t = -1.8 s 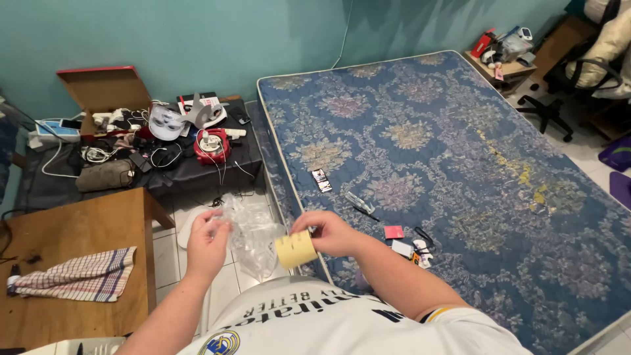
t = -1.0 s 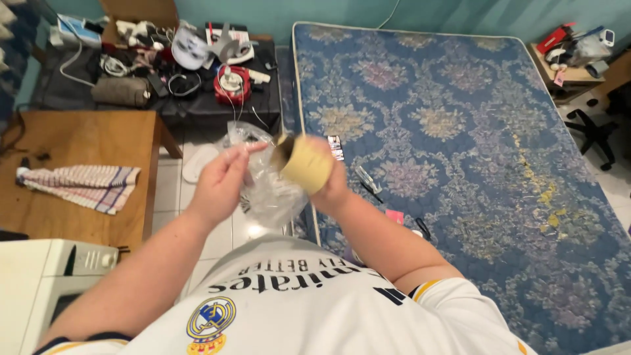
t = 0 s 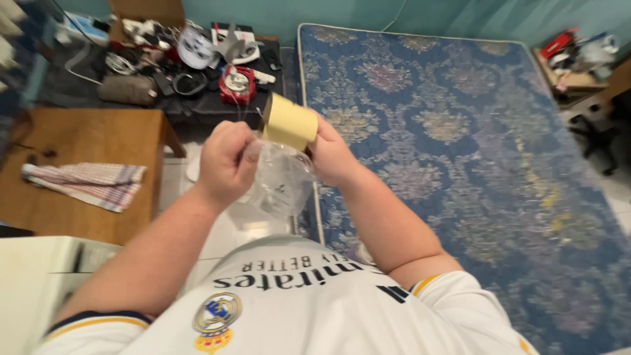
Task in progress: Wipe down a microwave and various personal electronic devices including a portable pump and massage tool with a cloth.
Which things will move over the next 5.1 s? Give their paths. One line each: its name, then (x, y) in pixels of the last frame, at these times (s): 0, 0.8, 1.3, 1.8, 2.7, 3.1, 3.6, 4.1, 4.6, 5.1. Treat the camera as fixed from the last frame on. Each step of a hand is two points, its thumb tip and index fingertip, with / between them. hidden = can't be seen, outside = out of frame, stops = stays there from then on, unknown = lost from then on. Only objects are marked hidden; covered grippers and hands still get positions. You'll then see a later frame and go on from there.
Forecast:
clear plastic bag: (274, 187) (287, 176) (282, 180) (310, 198) (323, 174) (371, 210) (412, 181) (412, 181) (412, 181) hidden
yellow cardboard roll: (289, 122) (292, 164) (282, 192) (315, 205) (360, 215) (369, 216) (410, 194) hidden hidden hidden
left hand: (262, 143)/(255, 147) (277, 162)/(257, 167) (269, 157)/(276, 150) (302, 166)/(300, 175) (314, 196)/(324, 176) (299, 200)/(302, 180) (289, 200)/(289, 184) (203, 215)/(198, 198) (121, 218)/(112, 200) (74, 238)/(47, 231)
right hand: (300, 126)/(290, 114) (305, 165)/(277, 142) (290, 180)/(302, 177) (312, 160)/(302, 150) (322, 196)/(320, 192) (394, 184)/(396, 185) (328, 190)/(329, 185) (228, 201)/(224, 197) (117, 217)/(108, 214) (126, 207)/(120, 207)

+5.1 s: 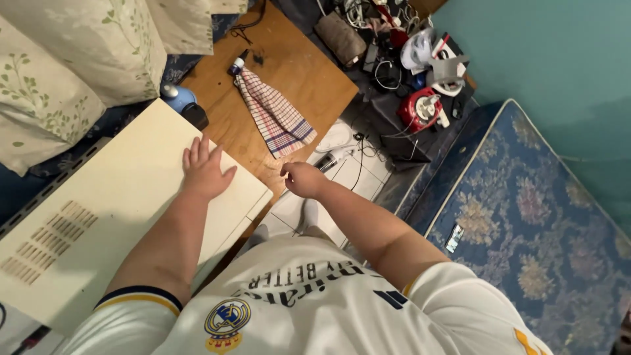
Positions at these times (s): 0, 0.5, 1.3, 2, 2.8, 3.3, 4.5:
checkered cloth: (276, 115) (276, 115) (276, 115) (276, 115) (276, 115) (288, 130) (447, 265)
small black scissors: (240, 32) (240, 32) (240, 32) (250, 36) (261, 42) (290, 102) (539, 331)
small dark bottle with white label: (239, 64) (239, 64) (238, 64) (260, 73) (283, 83) (310, 138) hidden
left hand: (234, 169)/(219, 145) (233, 151)/(210, 128) (215, 152)/(195, 129) (216, 150)/(197, 128) (215, 152)/(200, 132) (218, 144)/(205, 128) (413, 234)/(418, 241)
right hand: (289, 181)/(283, 175) (293, 158)/(288, 155) (237, 68)/(236, 56) (242, 36)/(244, 33) (266, 58)/(270, 64) (287, 123)/(292, 129) (437, 270)/(436, 262)

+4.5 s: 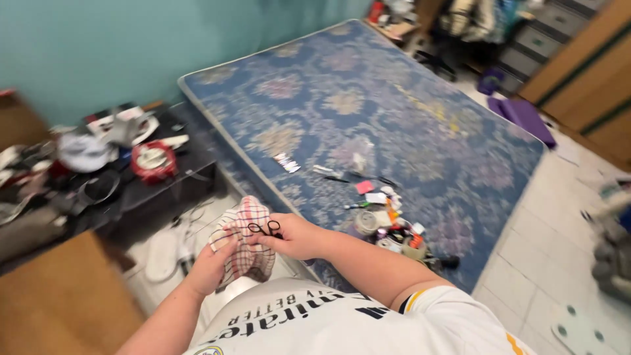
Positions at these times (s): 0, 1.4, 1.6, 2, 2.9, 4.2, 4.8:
checkered cloth: (245, 240) (368, 102) (376, 96) (381, 86) (411, 71) (398, 68) (413, 23)
small black scissors: (264, 230) (405, 70) (408, 72) (414, 75) (425, 81) (419, 69) (427, 79)
small dark bottle with white label: hidden hidden hidden hidden hidden (435, 16) (447, 5)
left hand: (233, 239)/(246, 231) (337, 158)/(342, 163) (344, 154)/(355, 157) (361, 149)/(372, 140) (402, 114)/(409, 114) (388, 128)/(396, 124) (400, 88)/(406, 81)
right hand: (260, 241)/(252, 238) (353, 150)/(349, 135) (349, 151)/(346, 139) (355, 146)/(349, 135) (396, 137)/(396, 137) (398, 120)/(404, 118) (431, 109)/(432, 109)

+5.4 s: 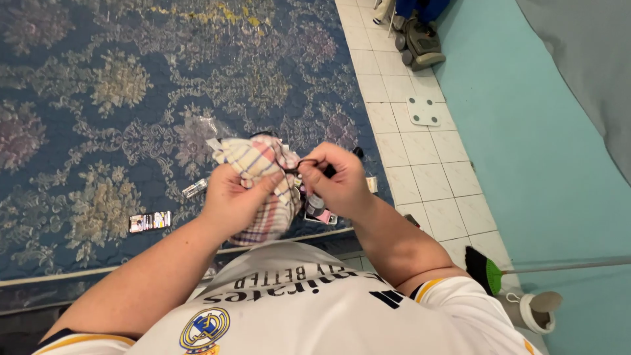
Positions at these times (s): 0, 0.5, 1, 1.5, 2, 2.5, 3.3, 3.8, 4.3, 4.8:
checkered cloth: (261, 180) (257, 170) (240, 164) (249, 192) (238, 189) (294, 195) (332, 195) (311, 201) (289, 208) (296, 214)
small black scissors: (301, 166) (303, 156) (299, 155) (302, 171) (336, 124) (325, 118) (378, 211) (337, 229) (333, 235) (330, 240)
small dark bottle with white label: (317, 197) (320, 200) (319, 197) (317, 208) (327, 182) (307, 184) (347, 188) (329, 218) (307, 221) (312, 225)
left hand: (276, 177)/(279, 159) (276, 173)/(274, 144) (253, 157)/(258, 147) (272, 192)/(280, 173) (239, 164)/(243, 145) (316, 199)/(310, 162) (352, 198)/(344, 176) (326, 208)/(327, 197) (302, 200)/(305, 201) (308, 214)/(319, 227)
right hand: (304, 170)/(306, 171) (322, 155)/(323, 158) (317, 158)/(319, 160) (305, 168)/(310, 170) (353, 124)/(352, 127) (349, 124)/(347, 122) (372, 196)/(363, 172) (339, 208)/(327, 180) (310, 216)/(301, 203) (313, 212)/(310, 194)

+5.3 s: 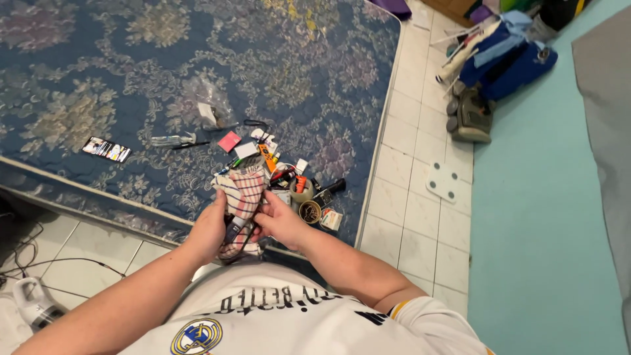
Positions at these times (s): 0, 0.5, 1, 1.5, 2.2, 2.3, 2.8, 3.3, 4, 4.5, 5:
checkered cloth: (242, 197) (252, 204) (240, 196) (245, 196) (240, 189) (242, 189) (214, 201) (214, 199) (215, 208) (164, 247) outside
small dark bottle with white label: (236, 228) (234, 234) (233, 240) (235, 239) (243, 244) (243, 241) (291, 200) hidden hidden hidden hidden
left hand: (220, 190)/(247, 207) (246, 215)/(243, 193) (236, 197)/(248, 203) (241, 202)/(249, 199) (249, 201)/(245, 197) (249, 200)/(247, 195) (209, 197)/(206, 184) (209, 193)/(209, 183) (209, 202)/(210, 191) (155, 248)/(163, 236) outside
right hand: (253, 215)/(248, 195) (250, 221)/(248, 198) (248, 223)/(248, 201) (251, 218)/(251, 196) (245, 225)/(249, 206) (246, 223)/(246, 209) (289, 199)/(298, 192) (303, 184)/(304, 180) (285, 222)/(281, 216) (188, 275)/(178, 224) outside

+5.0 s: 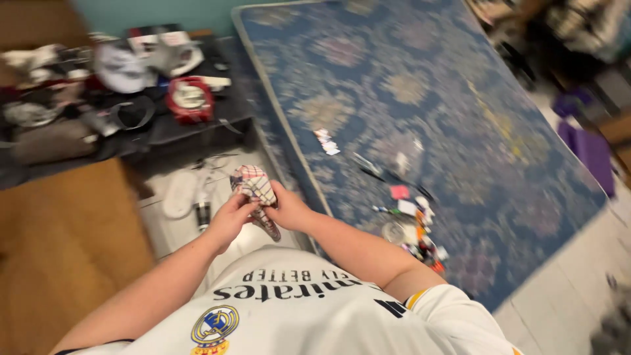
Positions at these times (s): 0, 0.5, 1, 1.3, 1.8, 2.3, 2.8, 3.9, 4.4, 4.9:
checkered cloth: (254, 192) (85, 238) (41, 258) (33, 289) (27, 325) outside outside outside outside outside
left hand: (254, 204)/(262, 199) (113, 249)/(102, 234) (73, 258)/(38, 256) (71, 282)/(51, 294) (36, 341)/outside outside outside outside outside outside
right hand: (264, 209)/(262, 187) (115, 259)/(96, 241) (69, 244)/(49, 243) (57, 257)/(39, 252) (38, 316)/(18, 318) outside outside outside outside outside

